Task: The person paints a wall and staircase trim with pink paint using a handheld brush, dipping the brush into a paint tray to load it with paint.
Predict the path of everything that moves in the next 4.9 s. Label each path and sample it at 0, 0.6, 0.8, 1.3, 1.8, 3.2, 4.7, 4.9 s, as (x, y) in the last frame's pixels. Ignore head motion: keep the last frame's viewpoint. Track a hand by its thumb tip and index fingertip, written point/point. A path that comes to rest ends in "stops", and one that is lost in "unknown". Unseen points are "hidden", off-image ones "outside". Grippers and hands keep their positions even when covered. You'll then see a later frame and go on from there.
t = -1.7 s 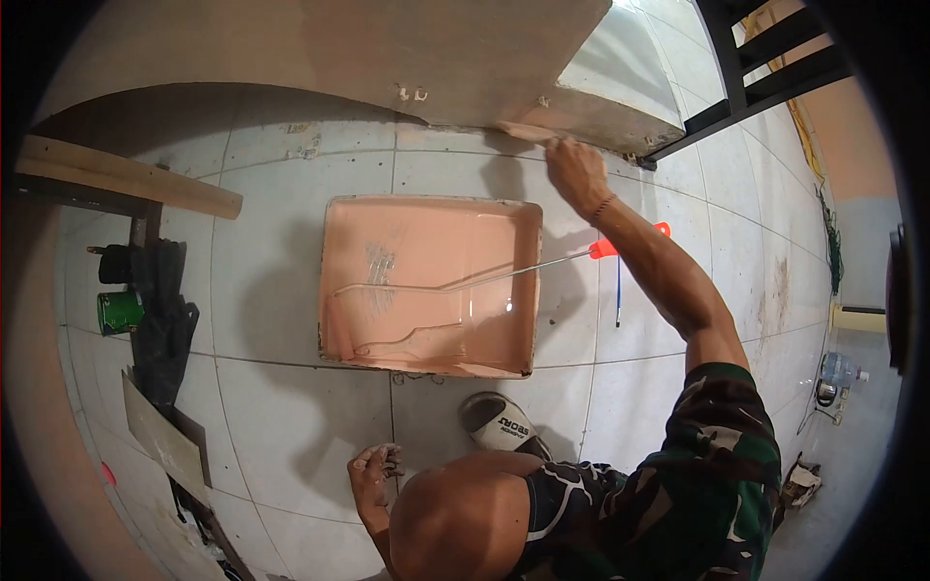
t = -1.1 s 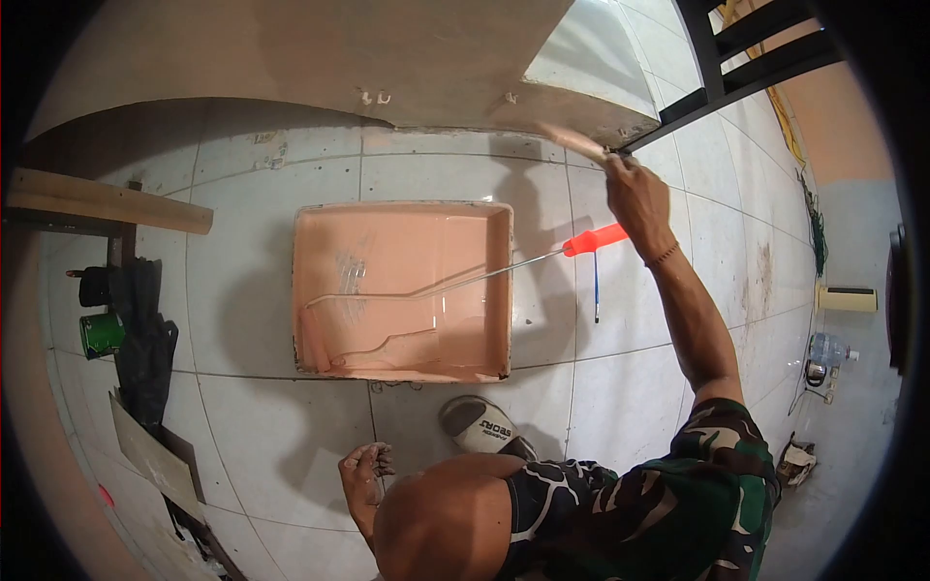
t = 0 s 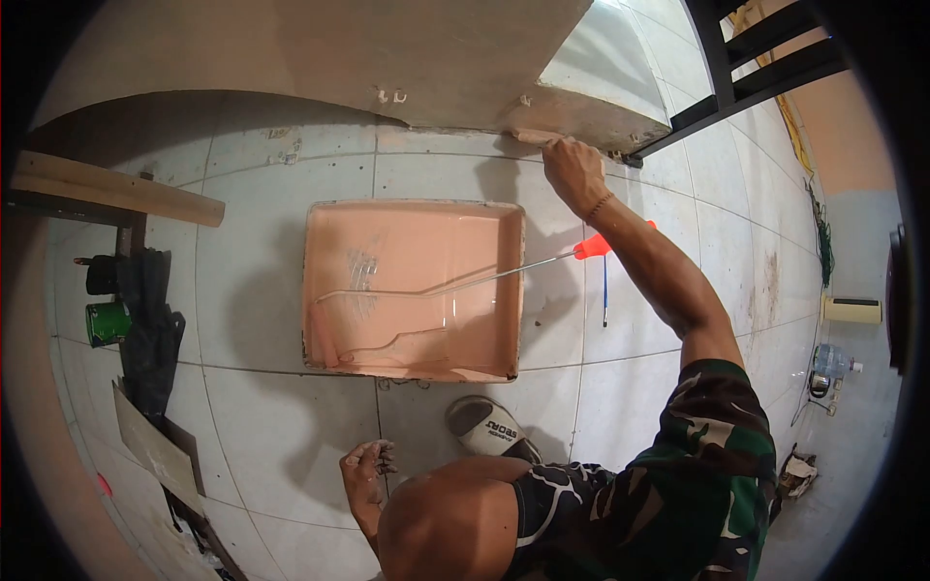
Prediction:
wide paintbrush with orange-tipped handle: (543, 138) (595, 141) (624, 133) (595, 147) (605, 151) (661, 196) (666, 158) (647, 162)
left hand: (373, 443)/(387, 446) (381, 425)/(393, 427) (386, 426)/(398, 429) (386, 432)/(396, 435) (389, 429)/(399, 432) (398, 434)/(407, 437) stops
right hand: (558, 154)/(562, 159) (616, 152)/(618, 160) (644, 157)/(644, 161) (612, 158)/(613, 163) (624, 162)/(624, 167) (683, 216)/(682, 224) (678, 180)/(682, 188) (666, 185)/(669, 193)

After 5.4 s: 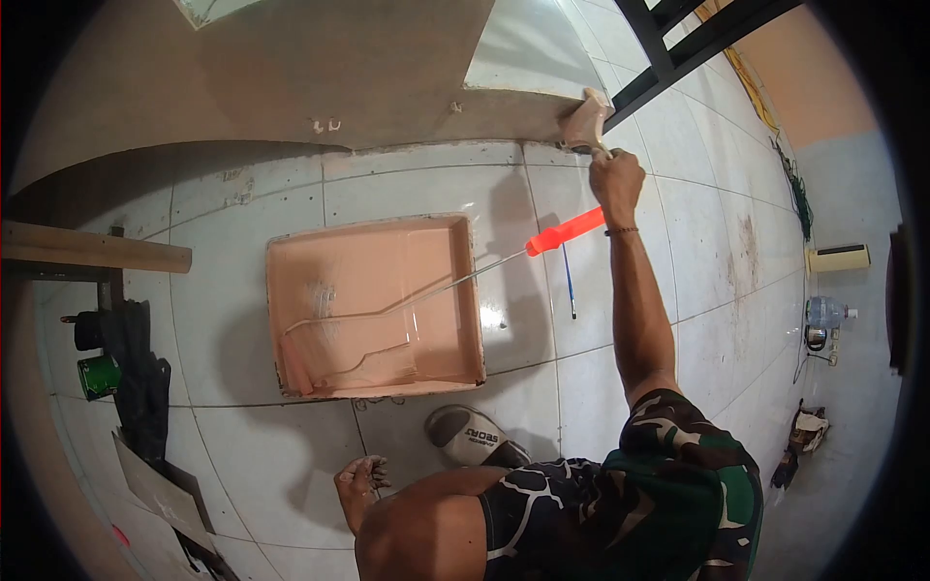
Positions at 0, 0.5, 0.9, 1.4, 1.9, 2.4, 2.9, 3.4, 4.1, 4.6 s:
wide paintbrush with orange-tipped handle: (590, 129) (521, 146) (597, 148) (515, 147) (583, 162) (592, 149) (585, 162) (565, 150) (582, 168) (433, 255)
left hand: (366, 460)/(380, 461) (362, 465)/(376, 467) (366, 462)/(378, 463) (365, 462)/(377, 465) (362, 454)/(376, 457) (361, 461)/(373, 464) (360, 464)/(374, 467) (359, 469)/(372, 472) (361, 466)/(375, 471) (437, 348)/(435, 333)
right hand: (597, 152)/(605, 162) (549, 167)/(555, 176) (614, 172)/(613, 186) (547, 175)/(552, 187) (606, 173)/(599, 177) (610, 171)/(602, 171) (583, 180)/(574, 177) (562, 171)/(552, 171) (570, 189)/(560, 193) (468, 315)/(456, 317)

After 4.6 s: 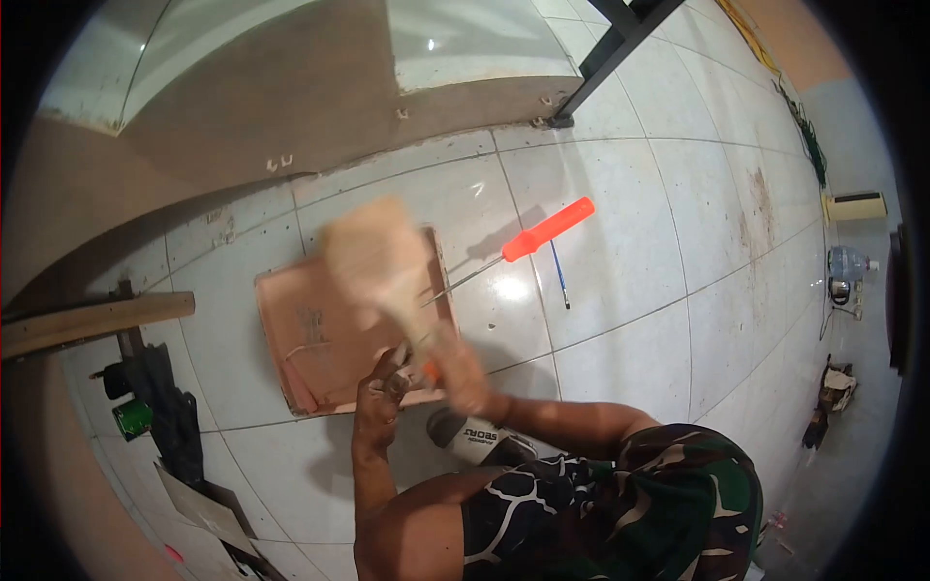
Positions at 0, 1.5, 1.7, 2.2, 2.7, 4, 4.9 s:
wide paintbrush with orange-tipped handle: (389, 283) (297, 379) (302, 372) (438, 231) (474, 202) (537, 134) (572, 129)
left hand: (402, 376)/(406, 356) (316, 417)/(324, 399) (321, 415)/(329, 398) (429, 274)/(437, 286) (425, 264)/(423, 282) (302, 450)/(317, 451) (302, 452)/(319, 452)
right hand: (430, 340)/(423, 339) (543, 104)/(550, 113) (548, 110)/(554, 111) (473, 245)/(443, 265) (472, 222)/(454, 228) (528, 143)/(512, 146) (559, 147)/(552, 158)

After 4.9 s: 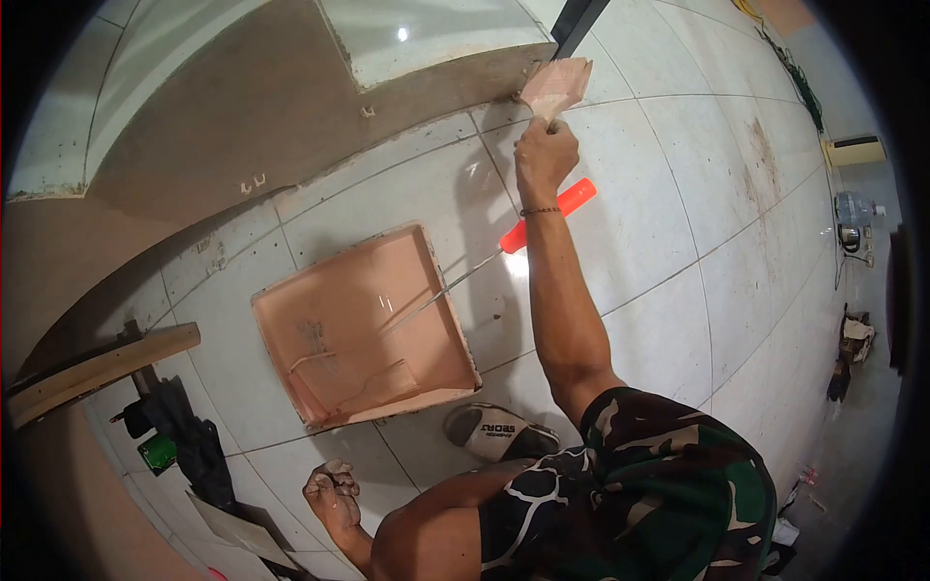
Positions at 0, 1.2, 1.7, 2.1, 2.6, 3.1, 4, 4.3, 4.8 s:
wide paintbrush with orange-tipped handle: (551, 99) (497, 116) (388, 153) (564, 117) (536, 118) (552, 126) (558, 95) (565, 111) (567, 119)
left hand: (316, 471)/(335, 468) (323, 484)/(343, 479) (325, 483)/(346, 480) (324, 483)/(347, 478) (325, 489)/(345, 483) (326, 487)/(346, 482) (325, 485)/(345, 480) (327, 482)/(349, 478) (357, 480)/(349, 484)
right hand: (540, 120)/(534, 133) (480, 141)/(482, 154) (408, 170)/(415, 180) (575, 133)/(568, 146) (558, 120)/(553, 130) (573, 133)/(577, 145) (579, 108)/(591, 116) (588, 121)/(596, 129) (588, 133)/(591, 139)

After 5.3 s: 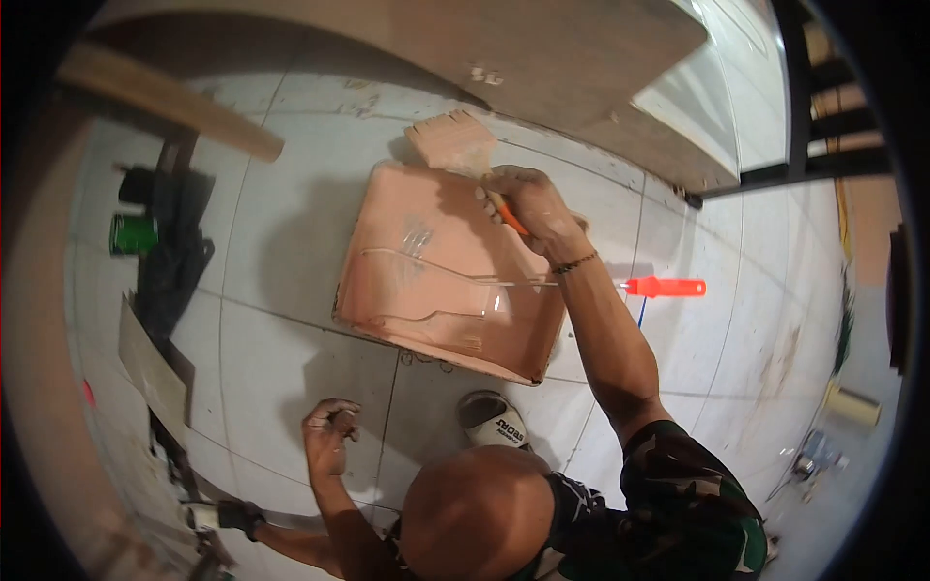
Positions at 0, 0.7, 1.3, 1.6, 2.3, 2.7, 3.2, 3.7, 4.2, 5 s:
wide paintbrush with orange-tipped handle: (468, 158) (305, 67) (358, 95) (354, 94) (340, 87) (397, 107) (304, 96) (404, 110) (416, 117) (387, 84)
left hand: (345, 409)/(344, 410) (229, 326)/(224, 320) (227, 314)/(229, 319) (229, 314)/(229, 314) (222, 313)/(234, 321) stops
right hand: (499, 186)/(495, 188) (279, 56)/(291, 40) (331, 82)/(333, 72) (330, 87)/(331, 75) (314, 78)/(314, 69) (372, 94)/(375, 85) (301, 91)/(295, 86) (383, 89)/(382, 89) (391, 98)/(397, 97) (388, 65)/(378, 62)

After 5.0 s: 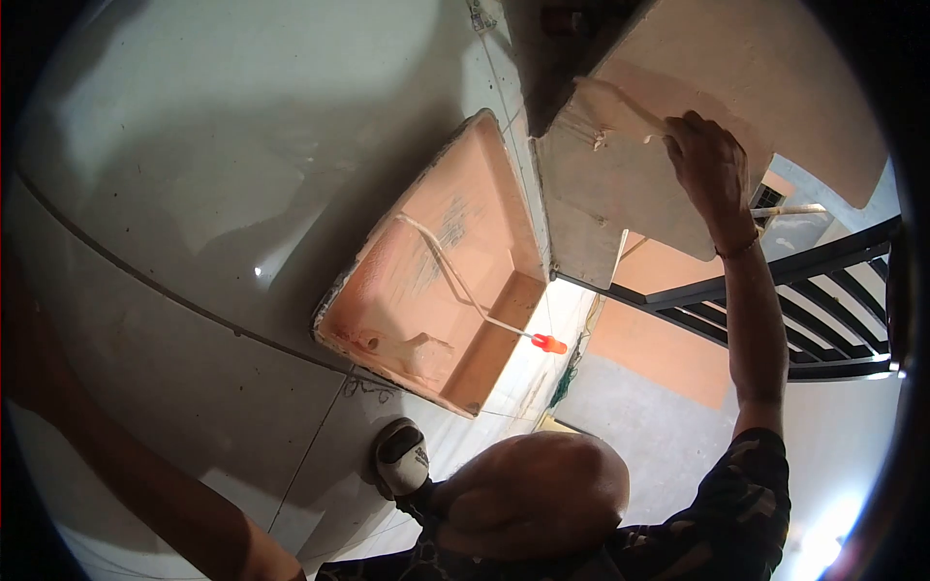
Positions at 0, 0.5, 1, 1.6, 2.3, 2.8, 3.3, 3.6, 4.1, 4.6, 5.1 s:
wide paintbrush with orange-tipped handle: (634, 116) (621, 120) (807, 234) (602, 228) (717, 251) (684, 293) (607, 243) (699, 296) (593, 263) (586, 252) (598, 202)
right hand: (675, 138)/(677, 129) (661, 132)/(658, 131) (805, 294)/(811, 289) (589, 243)/(590, 250) (702, 291)/(694, 279) (672, 325)/(666, 316) (601, 255)/(599, 262) (675, 323)/(673, 322) (583, 285)/(579, 289) (581, 255)/(573, 252) (588, 210)/(583, 209)

